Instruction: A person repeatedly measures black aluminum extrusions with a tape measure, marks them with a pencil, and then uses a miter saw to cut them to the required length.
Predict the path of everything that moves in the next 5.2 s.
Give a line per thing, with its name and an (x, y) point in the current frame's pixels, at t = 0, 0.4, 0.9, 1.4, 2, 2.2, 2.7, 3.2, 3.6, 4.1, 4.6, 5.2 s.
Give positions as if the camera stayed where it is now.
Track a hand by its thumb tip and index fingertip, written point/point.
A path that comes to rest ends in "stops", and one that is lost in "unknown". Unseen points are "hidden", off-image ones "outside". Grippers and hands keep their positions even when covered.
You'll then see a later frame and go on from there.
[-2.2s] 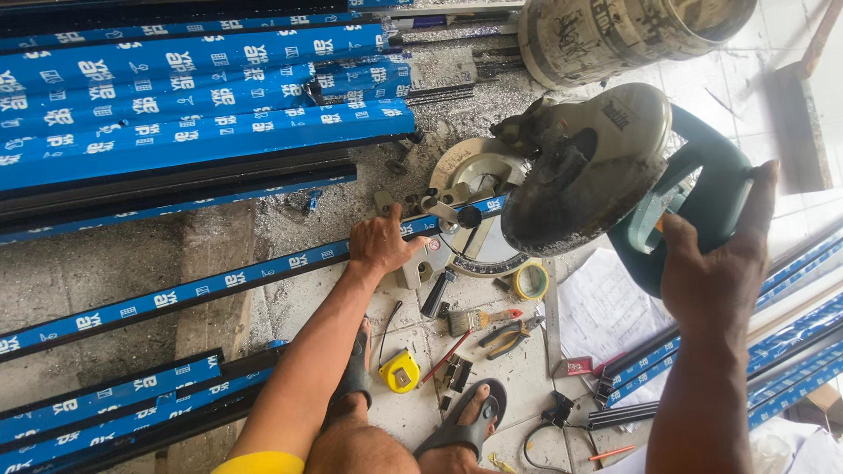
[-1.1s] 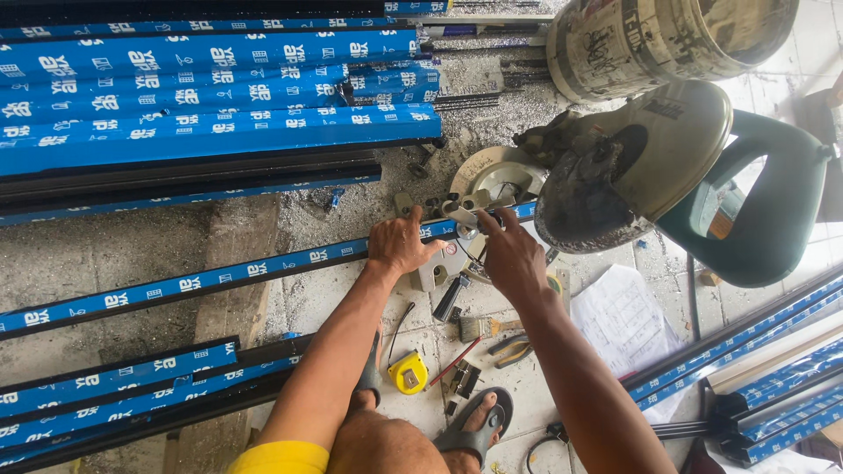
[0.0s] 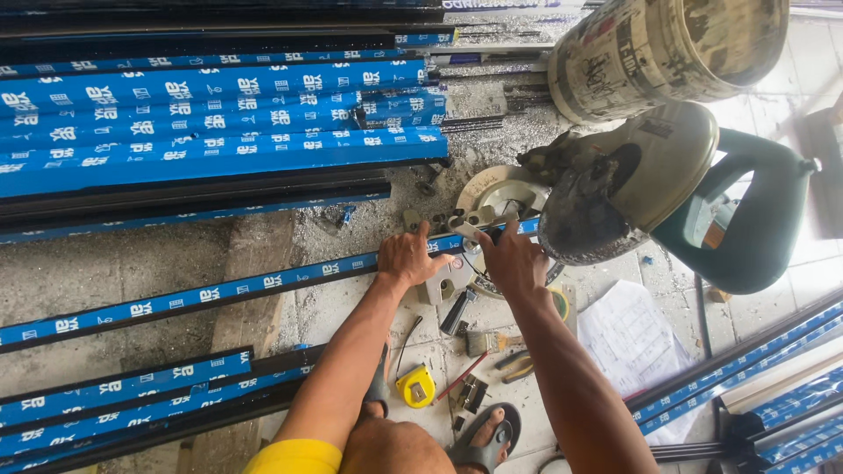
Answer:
miter saw with green handle: (645, 191) (645, 191) (643, 197) (595, 225) (566, 228) (566, 227) (560, 225) (558, 227) (558, 226) (555, 227) stops
long black extrusion with blue film: (244, 288) (253, 286) (266, 283) (255, 284) (239, 291) (239, 291) (241, 292) (243, 291) (242, 290) (241, 290) (236, 290) (233, 291)
right hand: (479, 238)/(507, 240) (477, 244)/(501, 242) (725, 212)/outside (611, 306)/(701, 267) (573, 319)/(648, 293) (571, 318)/(649, 296) (568, 321)/(643, 294) (565, 323)/(641, 295) (567, 324)/(640, 297) (561, 323)/(635, 300) (554, 326)/(624, 309) (545, 325)/(608, 313)

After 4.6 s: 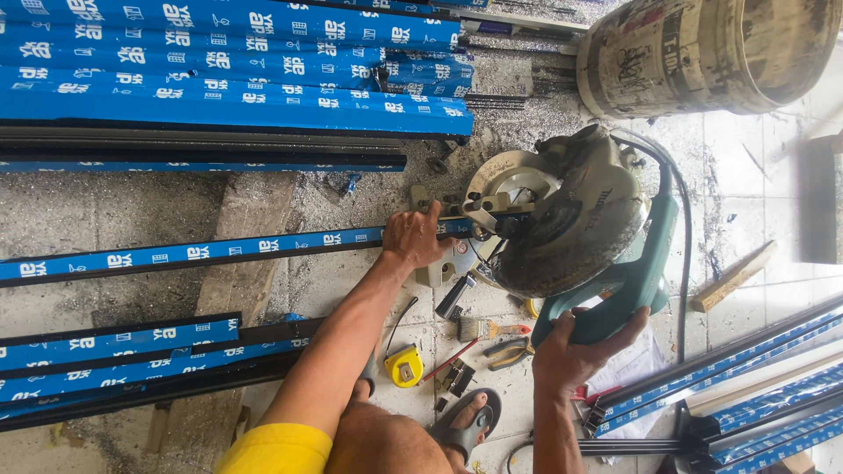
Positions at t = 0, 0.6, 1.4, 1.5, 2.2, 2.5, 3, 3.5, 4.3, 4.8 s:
miter saw with green handle: (580, 226) (583, 229) (607, 235) (608, 236) (600, 237) (606, 236) (703, 229) (651, 200) stops
long black extrusion with blue film: (234, 252) (233, 253) (259, 251) (262, 251) (266, 253) (270, 253) (289, 249) (245, 253) (215, 256) (204, 258)
short extrusion offcut with blue film: hidden hidden hidden hidden hidden hidden hidden hidden (517, 311) (422, 188)
left hand: (458, 249)/(437, 221) (467, 247)/(435, 220) (462, 250)/(437, 220) (462, 249)/(437, 220) (463, 249)/(435, 223) (466, 249)/(439, 222) (465, 246)/(431, 220) (464, 248)/(434, 215) (460, 249)/(437, 219) (445, 234)/(440, 233)
right hand: (569, 326)/(648, 319) (559, 324)/(627, 320) (554, 321)/(617, 320) (556, 320)/(621, 322) (540, 322)/(595, 323) (545, 322)/(598, 323) (780, 259)/outside (557, 246)/(573, 220) (530, 328)/(526, 298) (402, 205)/(396, 194)

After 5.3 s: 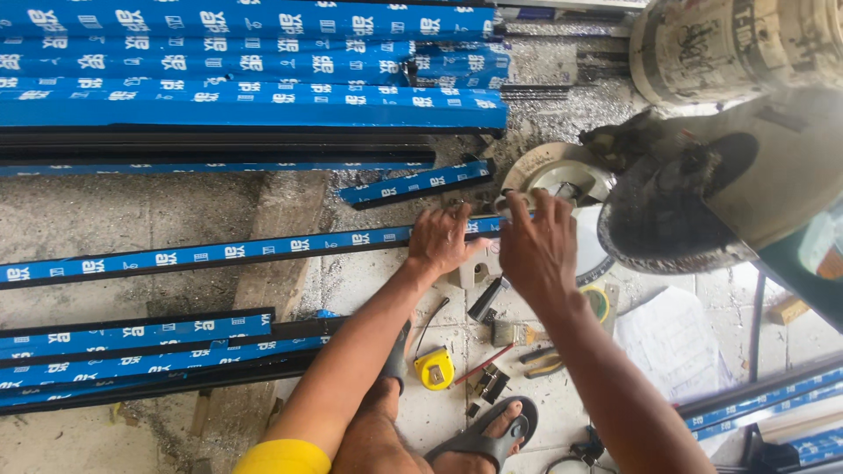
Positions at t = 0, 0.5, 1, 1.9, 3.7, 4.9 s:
long black extrusion with blue film: (257, 252) (267, 254) (274, 280) (252, 262) (141, 269) (141, 269)
left hand: (485, 249)/(467, 219) (492, 242)/(455, 215) (447, 298)/(442, 274) (387, 278)/(417, 252) (121, 347)/(163, 337) outside/(19, 319)
right hand: (510, 229)/(512, 204) (522, 261)/(515, 245) (544, 384)/(528, 382) (472, 399)/(478, 371) unknown

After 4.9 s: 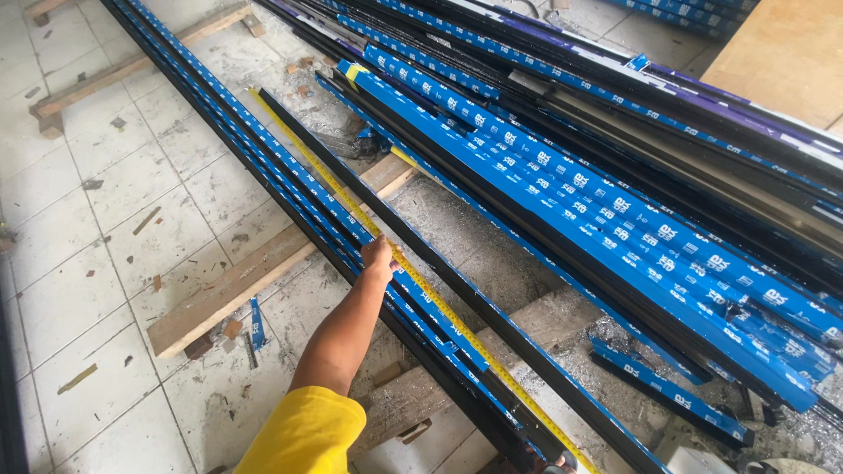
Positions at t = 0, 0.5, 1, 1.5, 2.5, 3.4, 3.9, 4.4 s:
long black extrusion with blue film: (441, 270) (441, 270) (441, 270) (441, 270) (505, 336) (507, 338) (497, 330) (497, 330)
left hand: (381, 237)/(386, 251) (391, 240)/(391, 253) (395, 242)/(394, 255) (483, 296)/(463, 260) (514, 366)/(536, 353) (514, 367)/(534, 351) (491, 340)/(500, 331) (409, 291)/(416, 280)

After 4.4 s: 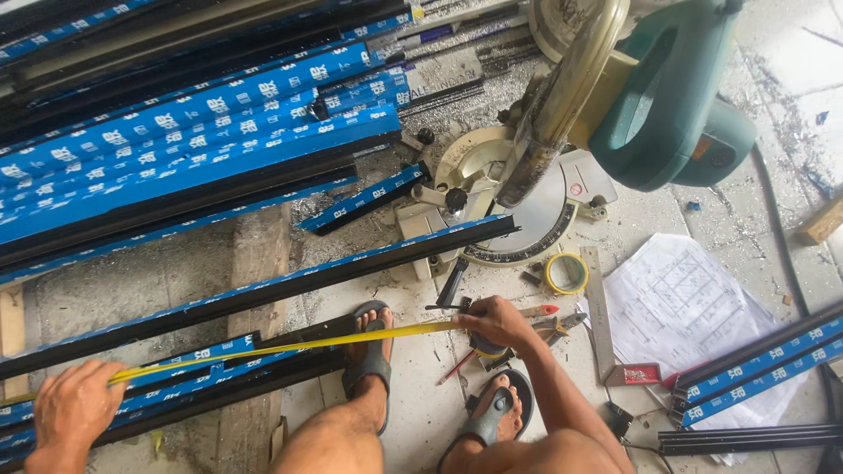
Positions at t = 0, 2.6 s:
long black extrusion with blue film: (257, 292) (100, 408)
left hand: (129, 388)/(127, 372) (40, 453)/(21, 428)
right hand: (454, 325)/(470, 336) (323, 391)/(305, 353)

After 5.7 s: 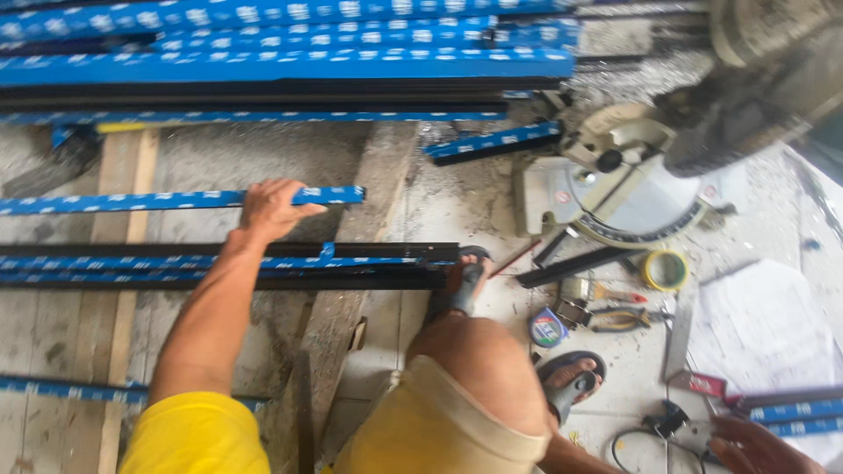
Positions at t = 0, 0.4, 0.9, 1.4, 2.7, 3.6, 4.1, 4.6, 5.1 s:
long black extrusion with blue film: (178, 200) (307, 195) (386, 207) (392, 202) (390, 197) (411, 171) (406, 171) (395, 175) (392, 175)
short black extrusion piece: (577, 266) (577, 266) (571, 276) (667, 232) (553, 204) hidden hidden hidden hidden
left hand: (324, 216)/(307, 198) (425, 205)/(396, 205) (492, 226)/(473, 226) (474, 208)/(456, 213) (504, 216)/(490, 206) (534, 192)/(527, 167) stops

